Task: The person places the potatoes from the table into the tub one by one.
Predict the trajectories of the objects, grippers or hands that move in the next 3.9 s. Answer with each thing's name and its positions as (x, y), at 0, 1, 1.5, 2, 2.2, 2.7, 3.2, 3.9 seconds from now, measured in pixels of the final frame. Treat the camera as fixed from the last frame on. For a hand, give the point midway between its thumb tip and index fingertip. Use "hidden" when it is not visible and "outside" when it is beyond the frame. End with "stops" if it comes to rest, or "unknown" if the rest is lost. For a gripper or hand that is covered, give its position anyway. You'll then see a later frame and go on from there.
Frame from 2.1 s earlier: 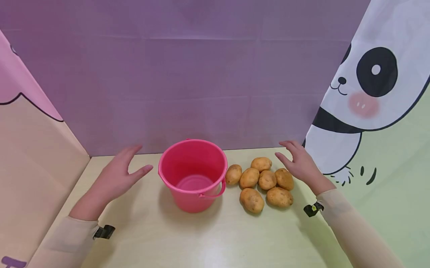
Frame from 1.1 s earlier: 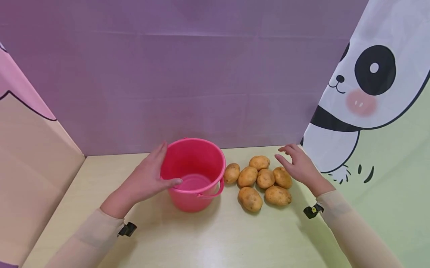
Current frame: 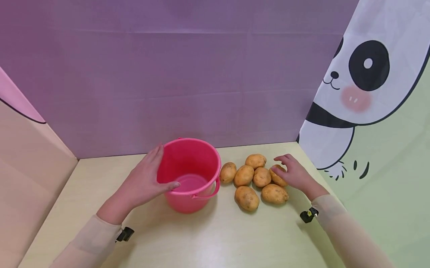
yellow-brown potato: (278, 176) (279, 175) (280, 169) (275, 159) (271, 155) (254, 145) (230, 140) (199, 142)
right hand: (266, 164) (265, 168) (266, 162) (261, 152) (257, 148) (239, 142) (214, 137) (185, 142)

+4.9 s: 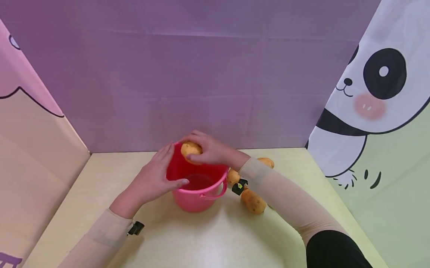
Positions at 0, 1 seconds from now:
yellow-brown potato: (192, 152) (200, 185)
right hand: (179, 152) (190, 145)

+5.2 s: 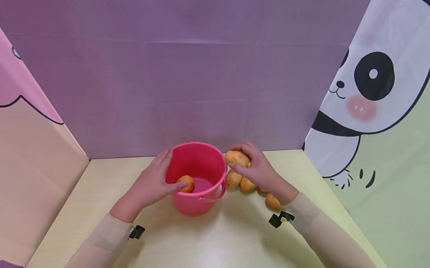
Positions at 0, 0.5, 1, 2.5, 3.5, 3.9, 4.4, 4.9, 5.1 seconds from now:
yellow-brown potato: (238, 159) (226, 153) (216, 149) (198, 148) (195, 150) (205, 186) stops
right hand: (222, 157) (211, 152) (202, 149) (185, 148) (184, 152) (184, 152) (201, 143) (229, 153) (238, 158)

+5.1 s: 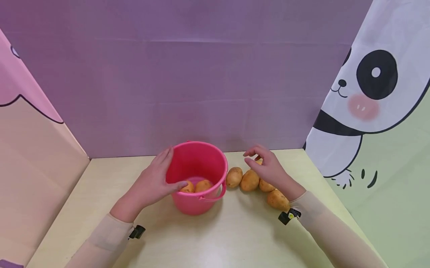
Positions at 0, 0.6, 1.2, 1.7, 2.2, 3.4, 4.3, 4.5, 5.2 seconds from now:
yellow-brown potato: (280, 199) (280, 199) (280, 199) (280, 199) (278, 200) (276, 196) (268, 184) (266, 180) (258, 169)
right hand: (238, 158) (255, 173) (262, 186) (265, 191) (264, 195) (261, 195) (253, 182) (251, 178) (244, 167)

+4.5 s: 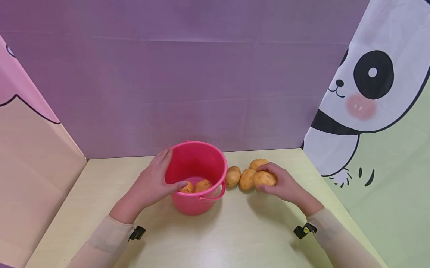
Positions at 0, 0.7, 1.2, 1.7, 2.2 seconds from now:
yellow-brown potato: (265, 179) (257, 168) (252, 161) (244, 156) (236, 151)
right hand: (250, 177) (243, 167) (238, 160) (229, 155) (221, 151)

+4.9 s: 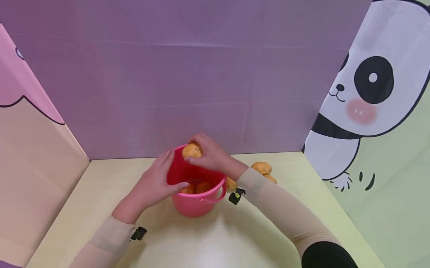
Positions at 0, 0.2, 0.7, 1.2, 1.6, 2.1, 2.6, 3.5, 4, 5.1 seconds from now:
yellow-brown potato: (193, 153) (193, 153) (196, 177) stops
right hand: (183, 153) (182, 154) (183, 155) (191, 149) (209, 149) (231, 158) (248, 166) (255, 176) stops

